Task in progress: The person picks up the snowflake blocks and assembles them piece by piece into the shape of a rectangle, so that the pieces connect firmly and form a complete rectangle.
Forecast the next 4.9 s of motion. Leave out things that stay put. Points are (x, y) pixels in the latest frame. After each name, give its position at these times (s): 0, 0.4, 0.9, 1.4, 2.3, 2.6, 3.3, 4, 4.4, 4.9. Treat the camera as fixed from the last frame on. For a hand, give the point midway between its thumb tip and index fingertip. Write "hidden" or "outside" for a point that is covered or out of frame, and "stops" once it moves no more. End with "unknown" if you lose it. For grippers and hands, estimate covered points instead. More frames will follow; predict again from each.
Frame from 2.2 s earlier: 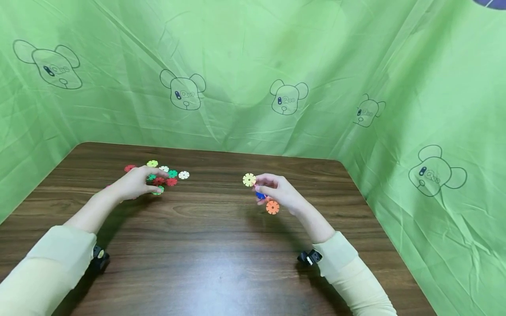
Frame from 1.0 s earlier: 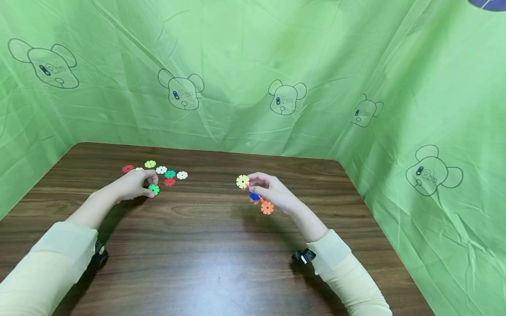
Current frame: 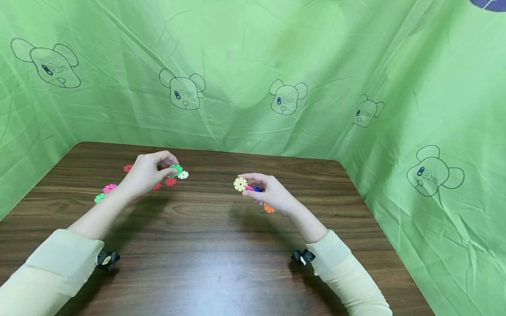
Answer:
multicolored snowflake block chain: (255, 192) (254, 192) (252, 189) (247, 188) (245, 188) (245, 189) (244, 186) (249, 200) (253, 200) (254, 200)
light green snowflake block: (177, 170) (192, 169) (212, 171) (224, 176) (225, 179) (226, 179) (227, 177) (227, 180) (232, 180) (234, 181)
left hand: (174, 170) (190, 169) (211, 171) (221, 176) (222, 180) (223, 179) (223, 176) (212, 172) (187, 166) (172, 177)

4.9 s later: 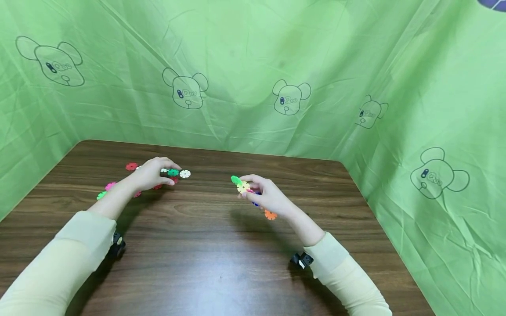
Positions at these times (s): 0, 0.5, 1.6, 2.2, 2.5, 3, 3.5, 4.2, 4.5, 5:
red snowflake block: (175, 181) (175, 181) (172, 183) (178, 175) (187, 169) (203, 164) (217, 169) (221, 171) (223, 174) (226, 178)
left hand: (174, 177) (170, 181) (169, 183) (175, 174) (184, 169) (201, 162) (215, 167) (221, 171) (222, 174) (226, 179)
right hand: (239, 188) (239, 186) (240, 186) (238, 188) (237, 188) (234, 187) (231, 185) (229, 185) (229, 186) (231, 190)

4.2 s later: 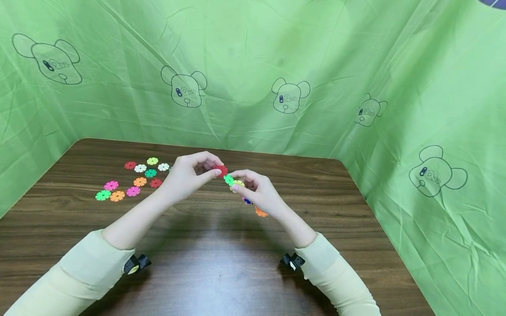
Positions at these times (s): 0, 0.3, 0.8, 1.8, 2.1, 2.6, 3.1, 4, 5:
multicolored snowflake block chain: (247, 200) (248, 203) (249, 206) (239, 214) (242, 215) (247, 213) (250, 212) (250, 213) (247, 217)
light green snowflake block: (229, 180) (229, 182) (231, 185) (237, 190) (244, 187) (251, 186) (254, 185) (252, 187) (250, 189)
red snowflake block: (221, 170) (222, 173) (226, 176) (236, 181) (243, 177) (252, 176) (254, 175) (251, 177) (249, 180)
red snowflake block: (156, 183) (156, 183) (156, 183) (156, 183) (156, 183) (156, 183) (156, 183) (155, 184) (176, 172)
left hand: (220, 170) (222, 172) (225, 178) (224, 169) (196, 158) (162, 170) (154, 181) (151, 185) (174, 170)
right hand: (228, 184) (228, 185) (231, 189) (239, 179) (245, 176) (253, 175) (254, 175) (253, 176) (250, 177)

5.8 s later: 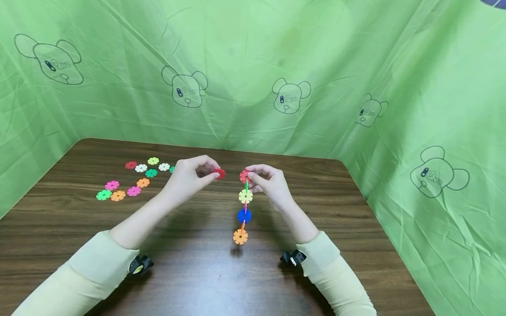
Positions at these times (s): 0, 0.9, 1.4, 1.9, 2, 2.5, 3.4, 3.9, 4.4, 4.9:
multicolored snowflake block chain: (244, 215) (238, 218) (236, 222) (238, 217) (241, 216) (248, 218) (245, 214) (245, 216) (245, 220) (245, 220)
red snowflake block: (245, 176) (239, 178) (240, 181) (244, 179) (247, 178) (250, 181) (249, 180) (247, 182) (247, 186) (249, 186)
red snowflake block: (219, 174) (229, 178) (231, 180) (235, 179) (238, 178) (241, 181) (241, 180) (240, 181) (239, 185) (241, 185)
left hand: (216, 173) (229, 179) (231, 181) (227, 180) (222, 177) (195, 166) (181, 170) (183, 172) (183, 172) (184, 176)
right hand: (246, 172) (239, 175) (239, 177) (244, 175) (246, 174) (250, 177) (248, 177) (247, 179) (247, 183) (246, 185)

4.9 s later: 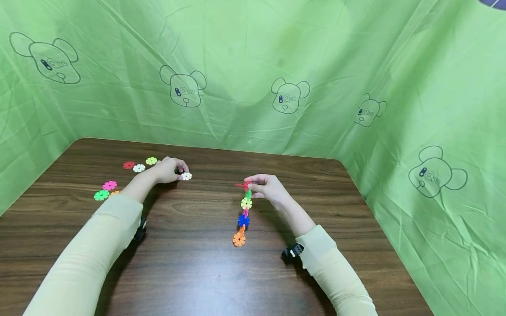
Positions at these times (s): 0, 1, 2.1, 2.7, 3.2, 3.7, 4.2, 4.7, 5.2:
multicolored snowflake block chain: (244, 220) (245, 218) (238, 212) (236, 215) (235, 211) (217, 211) (242, 213) (251, 211) (252, 208)
light green snowflake block: (248, 195) (250, 192) (246, 190) (243, 193) (244, 193) (235, 197) (248, 192) (256, 187) (259, 185)
red snowflake block: (247, 186) (249, 184) (248, 180) (244, 182) (246, 180) (242, 188) (250, 178) (257, 174) (261, 174)
red snowflake block: (240, 185) (242, 182) (238, 179) (235, 183) (237, 182) (235, 186) (240, 179) (249, 173) (254, 172)
white snowflake block: (186, 176) (188, 171) (218, 173) (224, 179) (226, 179) (230, 178) (229, 177) (239, 173) (245, 172)
left hand: (182, 176) (186, 171) (215, 171) (222, 177) (223, 177) (227, 175) (223, 172) (201, 160) (183, 162)
right hand: (245, 185) (245, 181) (241, 181) (236, 184) (236, 182) (234, 186) (239, 180) (248, 173) (253, 172)

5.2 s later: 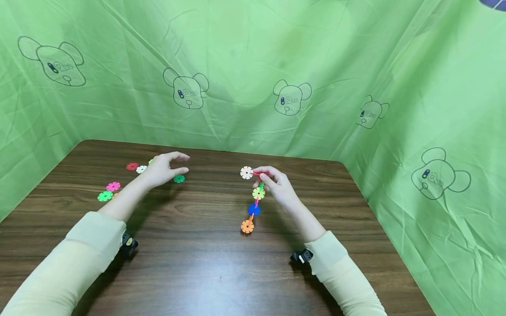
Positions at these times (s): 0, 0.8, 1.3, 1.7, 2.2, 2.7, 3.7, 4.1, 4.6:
multicolored snowflake block chain: (254, 210) (253, 212) (253, 212) (253, 212) (251, 214) (245, 216) (243, 224) (246, 228) (249, 232)
light green snowflake block: (261, 186) (259, 188) (259, 188) (259, 188) (257, 188) (253, 189) (249, 196) (250, 199) (252, 204)
red snowflake block: (263, 176) (259, 179) (259, 179) (259, 179) (256, 179) (253, 178) (250, 183) (253, 186) (254, 188)
red snowflake block: (256, 174) (252, 176) (252, 176) (252, 176) (250, 177) (246, 176) (242, 181) (245, 186) (245, 188)
white snowflake block: (247, 173) (244, 177) (244, 176) (243, 176) (241, 176) (237, 175) (231, 181) (234, 185) (235, 187)
dark green snowflake block: (179, 178) (180, 178) (178, 176) (182, 173) (197, 168) (212, 171) (219, 177) (222, 181) (224, 185)
left hand: (186, 163) (179, 176) (178, 177) (183, 175) (196, 169) (211, 171) (219, 179) (222, 182) (223, 186)
right hand: (255, 173) (251, 175) (251, 175) (252, 175) (250, 175) (246, 174) (236, 183) (234, 187) (235, 190)

